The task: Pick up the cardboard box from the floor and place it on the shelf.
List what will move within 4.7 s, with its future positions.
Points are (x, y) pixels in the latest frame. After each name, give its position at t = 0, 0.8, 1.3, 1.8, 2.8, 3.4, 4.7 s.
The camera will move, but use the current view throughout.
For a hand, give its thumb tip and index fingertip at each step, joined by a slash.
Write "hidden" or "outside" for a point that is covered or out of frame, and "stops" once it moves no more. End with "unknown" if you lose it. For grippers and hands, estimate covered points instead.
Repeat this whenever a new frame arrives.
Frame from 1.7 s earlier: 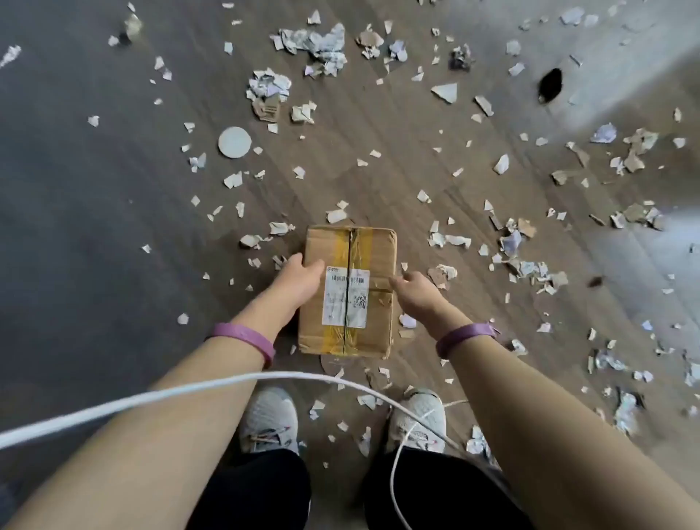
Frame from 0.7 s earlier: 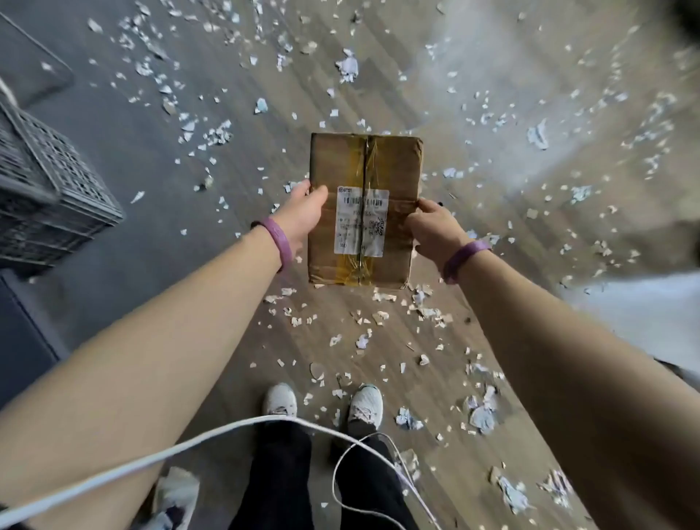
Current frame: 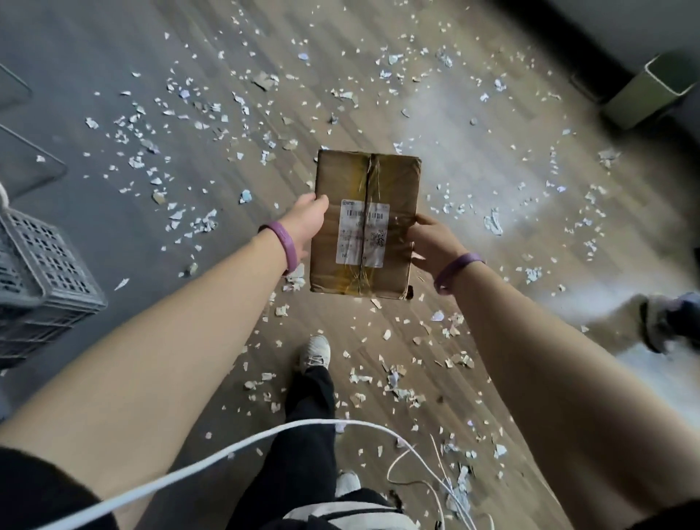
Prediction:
cardboard box with yellow tape: (364, 224) (372, 18) outside outside outside outside outside
left hand: (324, 193)/(318, 192) outside outside outside outside outside outside
right hand: (410, 236)/(393, 221) outside outside outside outside outside outside

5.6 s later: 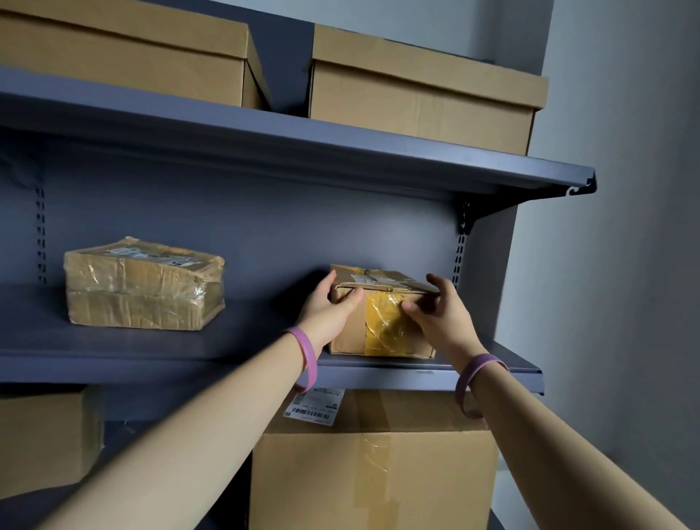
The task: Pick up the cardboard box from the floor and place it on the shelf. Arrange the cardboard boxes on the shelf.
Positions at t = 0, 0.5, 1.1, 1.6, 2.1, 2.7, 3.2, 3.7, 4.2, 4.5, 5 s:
small box wrapped in clear tape: (144, 285) (144, 285) (147, 285) (144, 265) (133, 289) (143, 288) stops
left hand: (363, 284)/(338, 265) (211, 221)/(207, 218) (80, 248)/(97, 267) (68, 297)/(73, 276) (52, 249)/(70, 265) outside outside outside outside outside unknown
right hand: (397, 304)/(425, 275) (254, 230)/(273, 222) (187, 267)/(208, 280) (167, 315)/(202, 271) (172, 266)/(185, 268) (72, 235)/(94, 214) outside outside outside outside outside

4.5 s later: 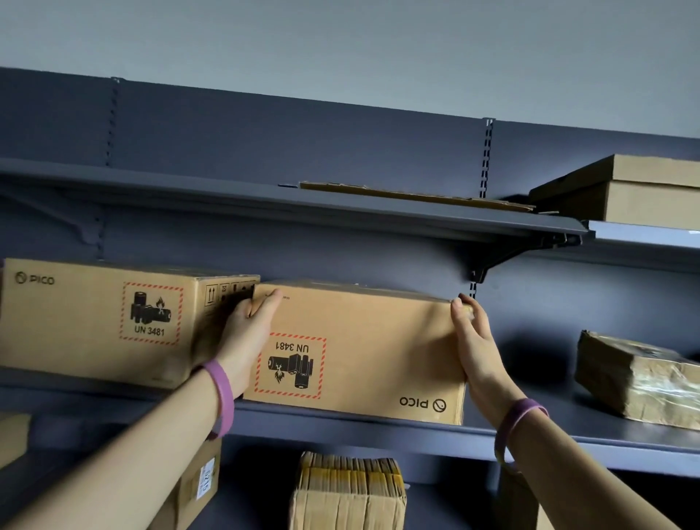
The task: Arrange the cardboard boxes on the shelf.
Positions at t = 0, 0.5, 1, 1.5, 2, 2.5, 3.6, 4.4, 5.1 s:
PICO cardboard box: (357, 352) (417, 440) (443, 498) outside outside outside (417, 463) (338, 435) (369, 386)
left hand: (277, 288)/(263, 296) (262, 377)/(231, 382) outside outside unknown
right hand: (453, 298)/(452, 292) (640, 417)/(635, 405) outside outside outside outside outside outside outside

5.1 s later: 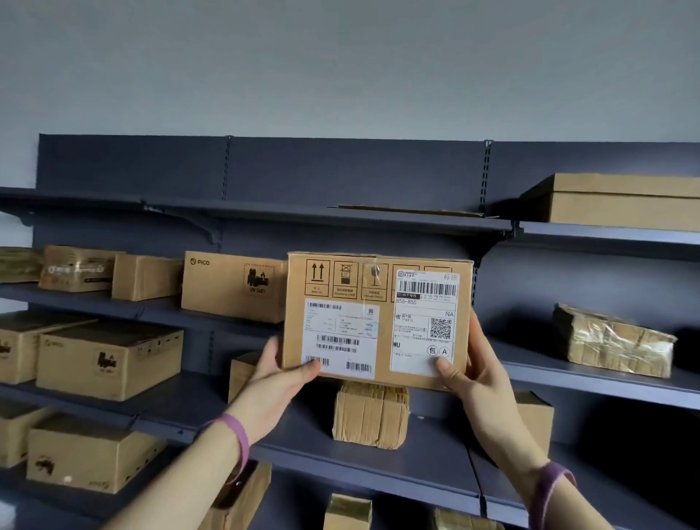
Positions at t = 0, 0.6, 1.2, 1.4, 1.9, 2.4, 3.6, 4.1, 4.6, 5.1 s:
PICO cardboard box: (377, 321) (391, 318) (397, 315) (396, 314) (423, 312) stops
PICO cardboard box with red handwriting: (234, 286) (234, 286) (234, 286) (234, 286) (234, 286) (233, 286) (172, 297) (126, 310) (106, 301) (105, 308)
left hand: (321, 370)/(310, 337) (341, 341)/(328, 326) (353, 334)/(335, 326) (345, 328)/(330, 311) (254, 280)/(244, 265) (206, 273)/(186, 251) (97, 296)/(107, 285) (38, 317)/(63, 300) outside/(43, 285) (6, 338)/(34, 312)
right hand: (432, 366)/(456, 307) (416, 343)/(425, 308) (424, 339)/(429, 329) (414, 327)/(436, 307) (283, 294)/(296, 275) (265, 285)/(287, 272) (220, 325)/(254, 298) (169, 339)/(189, 309) (160, 364)/(180, 334) (131, 362)/(178, 340)

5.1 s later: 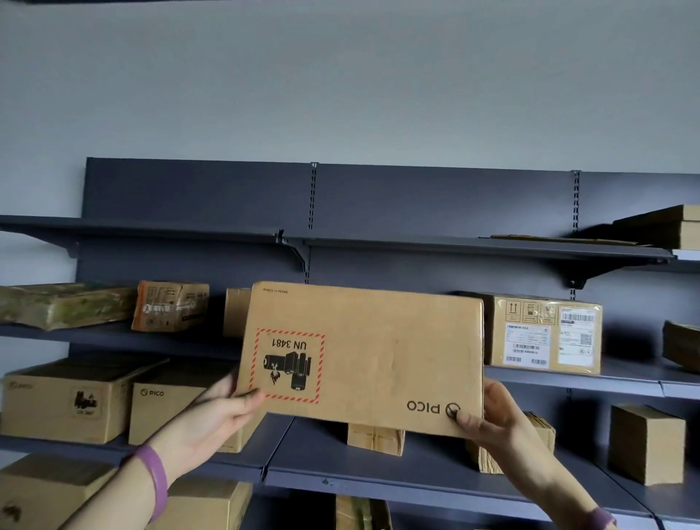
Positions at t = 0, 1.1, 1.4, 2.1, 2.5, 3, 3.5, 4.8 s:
PICO cardboard box with red handwriting: (361, 358) (346, 345) (345, 333) (358, 341) (345, 336) (358, 334) (374, 333) (405, 333)
left hand: (266, 402)/(267, 367) (249, 401)/(245, 367) (261, 392)/(256, 359) (246, 365)/(266, 362) (289, 366)/(293, 352) (304, 371)/(285, 358) (323, 361)/(313, 355) (281, 325)/(278, 318)
right hand: (450, 420)/(455, 389) (379, 407)/(402, 352) (435, 373)/(452, 332) (475, 375)/(452, 368) (411, 364)/(405, 340) (421, 389)/(428, 354) (420, 368)/(420, 345) (326, 335)/(322, 321)

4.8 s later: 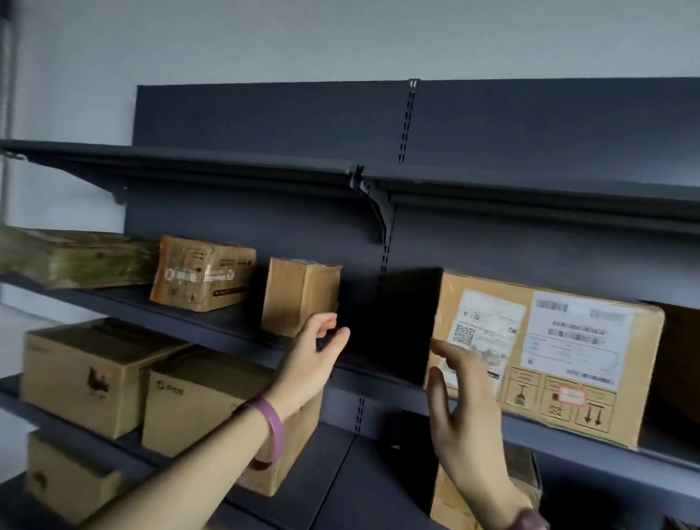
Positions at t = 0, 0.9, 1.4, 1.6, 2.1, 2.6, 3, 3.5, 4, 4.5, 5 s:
small narrow cardboard box: (301, 295) (289, 288) (298, 274) (299, 270) (298, 300) (306, 301) stops
cardboard box with orange print: (202, 273) (202, 273) (202, 273) (202, 273) (202, 273) (202, 273) (205, 277) (189, 243) (172, 238) (182, 244) (158, 232)
left hand: (345, 331)/(342, 317) (275, 295)/(282, 288) (273, 322)/(274, 283) (271, 316)/(272, 289) (275, 296)/(279, 287) (183, 262)/(181, 250) (172, 273)/(178, 257) (133, 246)/(154, 247) (131, 257)/(141, 251) (108, 252)/(123, 238) (108, 250)/(129, 239)
right hand: (433, 371)/(428, 343) (290, 305)/(294, 292) (270, 310)/(289, 288) (278, 315)/(291, 292) (287, 306)/(302, 290) (200, 289)/(207, 269) (188, 285)/(211, 267) (164, 291)/(178, 263) (99, 289)/(124, 254) (178, 271)/(183, 265) (146, 254)/(168, 249)

